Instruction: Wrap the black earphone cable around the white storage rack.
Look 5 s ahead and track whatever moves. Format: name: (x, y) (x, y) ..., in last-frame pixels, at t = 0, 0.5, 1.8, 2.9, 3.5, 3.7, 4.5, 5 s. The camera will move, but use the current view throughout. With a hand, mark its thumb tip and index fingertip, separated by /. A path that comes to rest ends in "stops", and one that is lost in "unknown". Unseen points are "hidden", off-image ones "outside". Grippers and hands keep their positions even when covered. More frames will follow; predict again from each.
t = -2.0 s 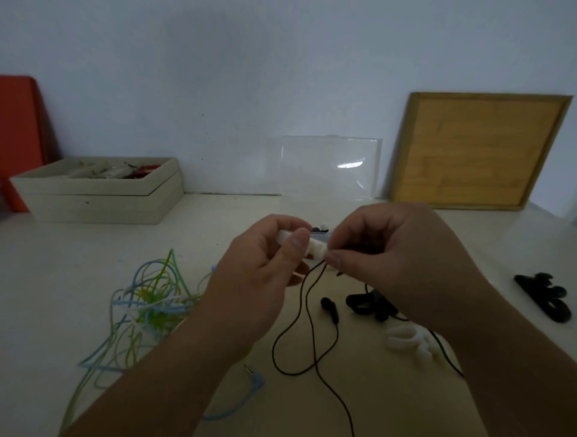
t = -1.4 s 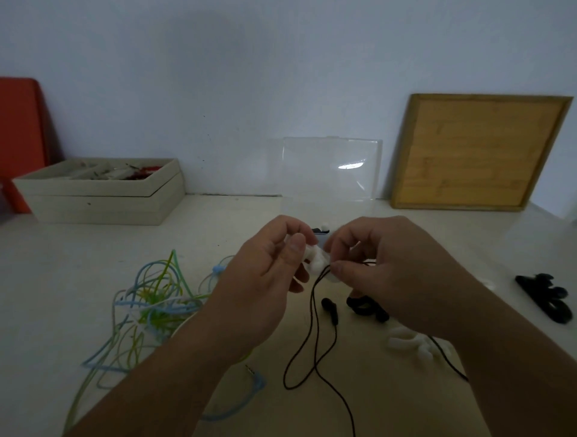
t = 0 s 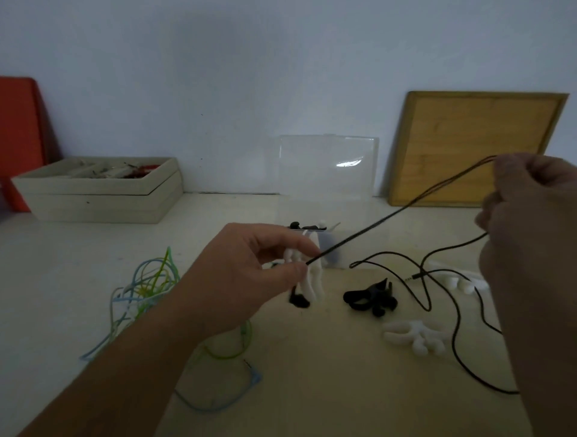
black earphone cable: (397, 243) (393, 263) (348, 277) (349, 263) (323, 273) (334, 269) (305, 239) (328, 259)
white cable storage rack: (308, 268) (303, 272) (324, 254) (335, 263) (288, 219) (310, 236) (293, 213) (312, 242)
left hand: (301, 265)/(318, 256) (295, 268)/(319, 267) (324, 261)/(327, 243) (325, 274)/(336, 253) (285, 231)/(283, 212) (305, 251)/(309, 231) (291, 227)/(287, 207) (308, 257)/(312, 238)
right hand: (508, 147)/(498, 158) (451, 200)/(452, 197) (340, 223)/(335, 237) (351, 201)/(352, 232) (298, 260)/(298, 284) (325, 250)/(324, 266) (307, 255)/(299, 283) (316, 251)/(313, 270)

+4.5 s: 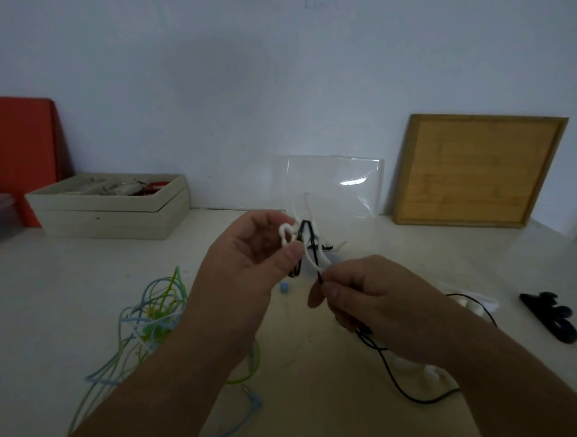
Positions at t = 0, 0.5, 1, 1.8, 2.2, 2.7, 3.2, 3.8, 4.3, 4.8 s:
black earphone cable: (316, 261) (338, 283) (358, 285) (340, 269) (354, 280) (309, 261) (349, 283) (314, 247) (333, 273) (331, 257)
white cable storage rack: (304, 236) (322, 265) (348, 274) (322, 267) (346, 274) (296, 239) (334, 280) (309, 246) (321, 275) (328, 257)
left hand: (302, 250)/(297, 229) (318, 279)/(321, 261) (338, 296)/(343, 272) (316, 279)/(322, 264) (337, 291)/(342, 268) (293, 252)/(292, 233) (327, 291)/(336, 275) (303, 255)/(306, 237) (311, 281)/(319, 267) (319, 268)/(326, 247)
right hand: (317, 277)/(308, 306) (328, 275)/(324, 294) (365, 230)/(364, 247) (351, 243)/(348, 252) (361, 240)/(348, 247) (313, 288)/(301, 308) (354, 243)/(351, 248) (318, 270)/(313, 298) (351, 243)/(348, 261) (335, 261)/(337, 295)

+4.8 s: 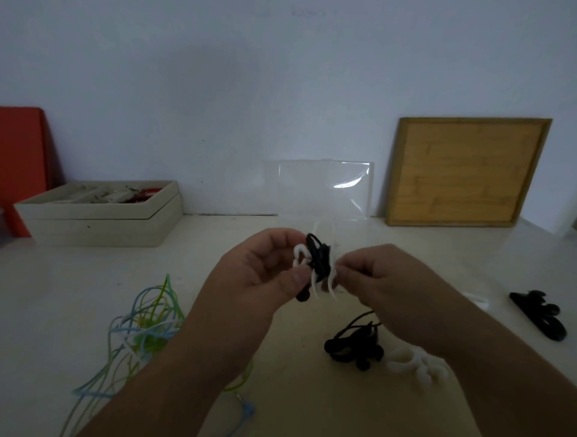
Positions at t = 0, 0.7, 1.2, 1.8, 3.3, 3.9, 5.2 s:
black earphone cable: (320, 261) (307, 266) (335, 276) (266, 249) (297, 254) (344, 288) (338, 283)
white cable storage rack: (317, 261) (295, 259) (330, 276) (239, 238) (288, 251) (334, 286) (329, 279)
left hand: (308, 273)/(315, 252) (292, 266)/(295, 254) (318, 290)/(327, 271) (235, 236)/(234, 228) (290, 257)/(286, 241) (325, 297)/(333, 282) (320, 293)/(328, 275)
right hand: (326, 265)/(327, 299) (321, 273)/(321, 290) (346, 241)/(340, 252) (357, 254)/(344, 286) (308, 273)/(312, 308) (351, 224)/(355, 257) (355, 229)/(353, 250)

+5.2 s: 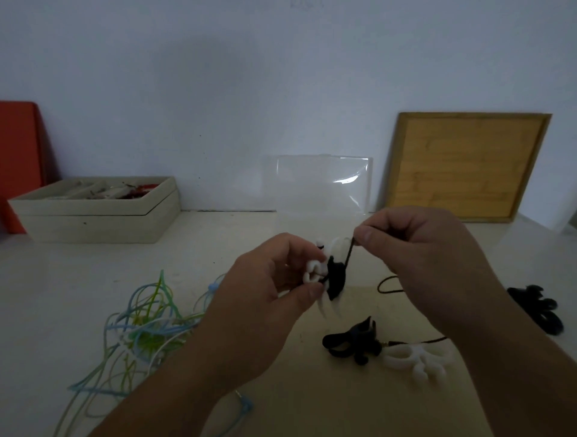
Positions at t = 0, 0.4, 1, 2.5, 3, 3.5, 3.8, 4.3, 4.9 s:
black earphone cable: (336, 278) (333, 266) (303, 261) (284, 241) (239, 227) (284, 231) (296, 246) (320, 268) (333, 277)
white cable storage rack: (327, 274) (326, 265) (294, 256) (279, 241) (225, 227) (279, 231) (285, 242) (311, 265) (323, 276)
left hand: (318, 288)/(326, 270) (326, 280)/(322, 257) (293, 266)/(292, 247) (273, 244)/(273, 231) (221, 224)/(216, 217) (279, 234)/(272, 219) (290, 251)/(287, 234) (306, 275)/(310, 260) (318, 285)/(323, 268)
right hand: (353, 224)/(352, 245) (340, 240)/(335, 268) (308, 291)/(311, 313) (304, 304)/(302, 323) (391, 230)/(370, 236) (292, 279)/(280, 271) (305, 259)/(302, 280) (331, 248)/(328, 265) (350, 227)/(344, 244)

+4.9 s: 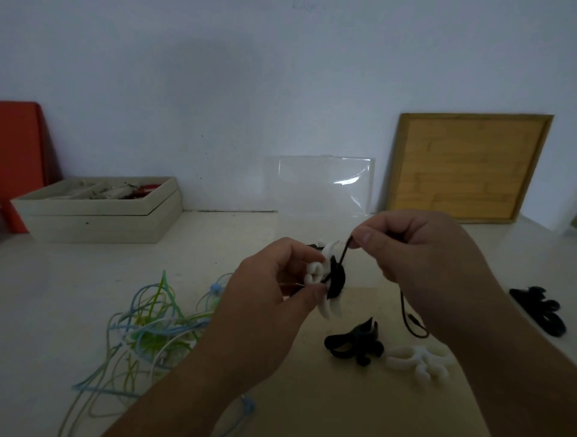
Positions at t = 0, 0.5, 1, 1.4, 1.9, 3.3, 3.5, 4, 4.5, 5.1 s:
black earphone cable: (335, 278) (343, 278) (299, 247) (307, 260) (327, 283) (324, 260) (324, 256) (301, 252) (312, 281) (324, 292)
white cable storage rack: (325, 277) (336, 278) (294, 249) (299, 258) (319, 273) (321, 258) (321, 255) (292, 250) (315, 265) (332, 279)
left hand: (320, 286)/(325, 269) (327, 293)/(332, 269) (291, 256)/(289, 237) (296, 267)/(302, 244) (305, 285)/(324, 249) (327, 272)/(329, 248) (320, 266)/(324, 239) (290, 253)/(292, 236) (309, 271)/(314, 234) (323, 286)/(342, 260)
right hand: (352, 228)/(347, 244) (355, 228)/(350, 250) (304, 288)/(295, 315) (313, 277)/(310, 299) (360, 223)/(347, 242) (366, 234)/(365, 255) (342, 257)/(340, 287) (304, 291)/(298, 318) (327, 255)/(332, 266) (332, 255)/(333, 260)

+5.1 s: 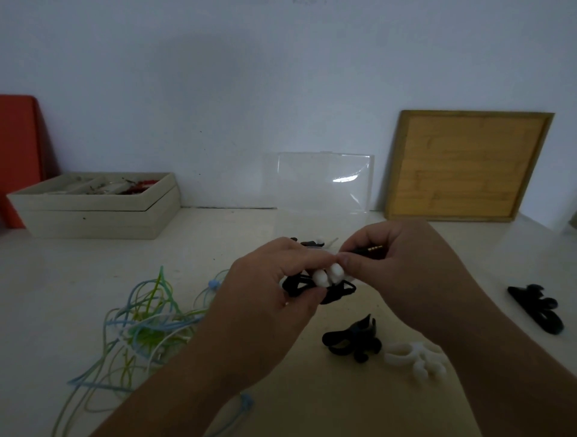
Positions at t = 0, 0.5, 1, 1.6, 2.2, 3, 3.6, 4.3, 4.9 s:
black earphone cable: (323, 288) (315, 275) (325, 288) (339, 321) (293, 274) (285, 244) (298, 263) (299, 259) (313, 256)
white cable storage rack: (330, 275) (319, 257) (336, 274) (347, 314) (307, 265) (289, 232) (312, 240) (308, 244) (307, 247)
left hand: (321, 282)/(341, 256) (308, 274)/(320, 255) (319, 285)/(337, 269) (335, 317)/(358, 314) (310, 267)/(314, 247) (307, 240)/(285, 234) (305, 252)/(297, 228) (312, 254)/(295, 252) (308, 235)/(294, 239)
right hand: (330, 251)/(331, 257) (342, 237)/(344, 246) (352, 259)/(355, 272) (325, 266)/(331, 285) (296, 266)/(288, 260) (308, 249)/(306, 242) (304, 232)/(307, 246) (330, 259)/(320, 234) (323, 253)/(308, 230)

